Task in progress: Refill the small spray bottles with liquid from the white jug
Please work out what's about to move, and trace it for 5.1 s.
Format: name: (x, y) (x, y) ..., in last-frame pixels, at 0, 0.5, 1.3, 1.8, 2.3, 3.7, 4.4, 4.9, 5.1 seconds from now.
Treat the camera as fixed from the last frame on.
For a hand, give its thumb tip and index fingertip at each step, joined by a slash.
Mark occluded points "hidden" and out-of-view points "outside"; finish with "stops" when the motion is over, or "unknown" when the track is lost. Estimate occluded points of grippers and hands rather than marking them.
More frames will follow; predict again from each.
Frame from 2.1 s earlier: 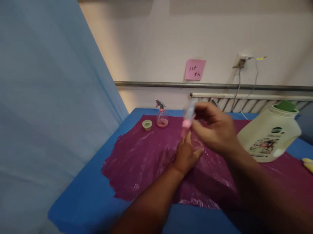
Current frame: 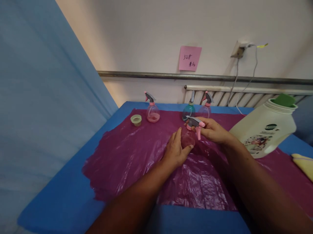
right hand: (191, 131)/(187, 127) (186, 131)/(192, 126) (184, 131)/(190, 125) (189, 128)/(194, 125) (184, 132)/(189, 126) (187, 129)/(190, 125) (192, 127)/(185, 122) (191, 129)/(192, 125) (192, 128)/(189, 119)

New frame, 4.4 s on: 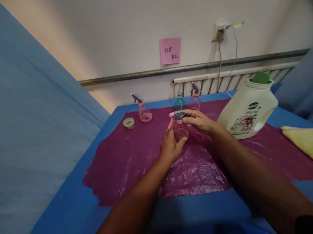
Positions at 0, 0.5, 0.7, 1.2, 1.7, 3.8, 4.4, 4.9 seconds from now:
pink and grey spray head: (179, 116) (178, 116) (179, 117) (178, 116) (175, 113) (158, 95) stops
clear pink spray bottle: (181, 133) (181, 133) (182, 133) (184, 132) (183, 130) (162, 111) stops
teal spray bottle: (179, 104) (179, 104) (179, 104) (179, 104) (179, 104) (177, 108) (177, 109) (196, 125)
grey and pale green spray head: (179, 90) (179, 90) (179, 90) (179, 90) (179, 90) (179, 93) (180, 93) (177, 112)
left hand: (185, 138)/(175, 122) (185, 139)/(174, 124) (185, 138)/(175, 124) (187, 139)/(177, 124) (185, 138)/(173, 124) (182, 137)/(179, 127) (182, 137)/(179, 128) (181, 134)/(176, 126)
right hand: (180, 122)/(173, 118) (179, 124)/(182, 120) (180, 123)/(177, 114) (179, 122)/(180, 120) (178, 117)/(184, 119) (178, 91)/(182, 93) (181, 96)/(181, 97) (188, 104)/(184, 103)

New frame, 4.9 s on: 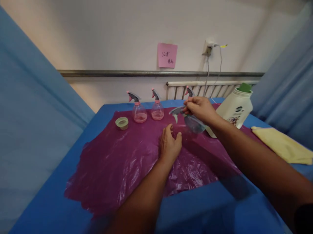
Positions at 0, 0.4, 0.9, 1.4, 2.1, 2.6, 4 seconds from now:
teal spray bottle: (195, 124) (194, 133) (188, 126) (183, 134) (184, 134) (184, 135) hidden
grey and pale green spray head: (177, 112) (177, 122) (175, 108) (185, 116) (185, 116) (186, 116) (155, 151)
left hand: (179, 134)/(174, 126) (178, 134)/(174, 124) (178, 132)/(170, 123) (189, 140)/(180, 126) stops
right hand: (187, 105)/(183, 105) (182, 125)/(180, 121) (179, 122)/(177, 117) (182, 126)/(186, 121) (184, 126)/(184, 120) (184, 126)/(185, 122) (169, 145)/(154, 146)

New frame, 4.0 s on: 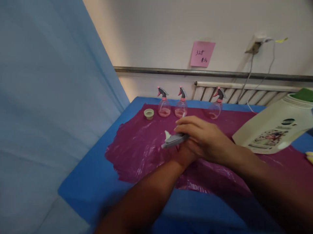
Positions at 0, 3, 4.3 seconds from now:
grey and pale green spray head: (174, 139) (142, 145) (142, 145)
white jug with green spout: (275, 127) (261, 125) (266, 121)
right hand: (188, 137)/(174, 134) (277, 113)/(275, 114) (276, 105)/(282, 105)

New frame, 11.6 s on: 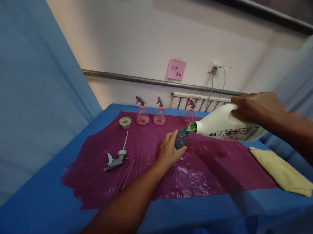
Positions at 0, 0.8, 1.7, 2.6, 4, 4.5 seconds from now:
white jug with green spout: (229, 124) (229, 124) (229, 124) (223, 133) hidden (226, 136)
right hand: (232, 109)/(237, 110) (233, 109)/(237, 110) (233, 109)/(237, 109) (231, 118)/(233, 117) unknown

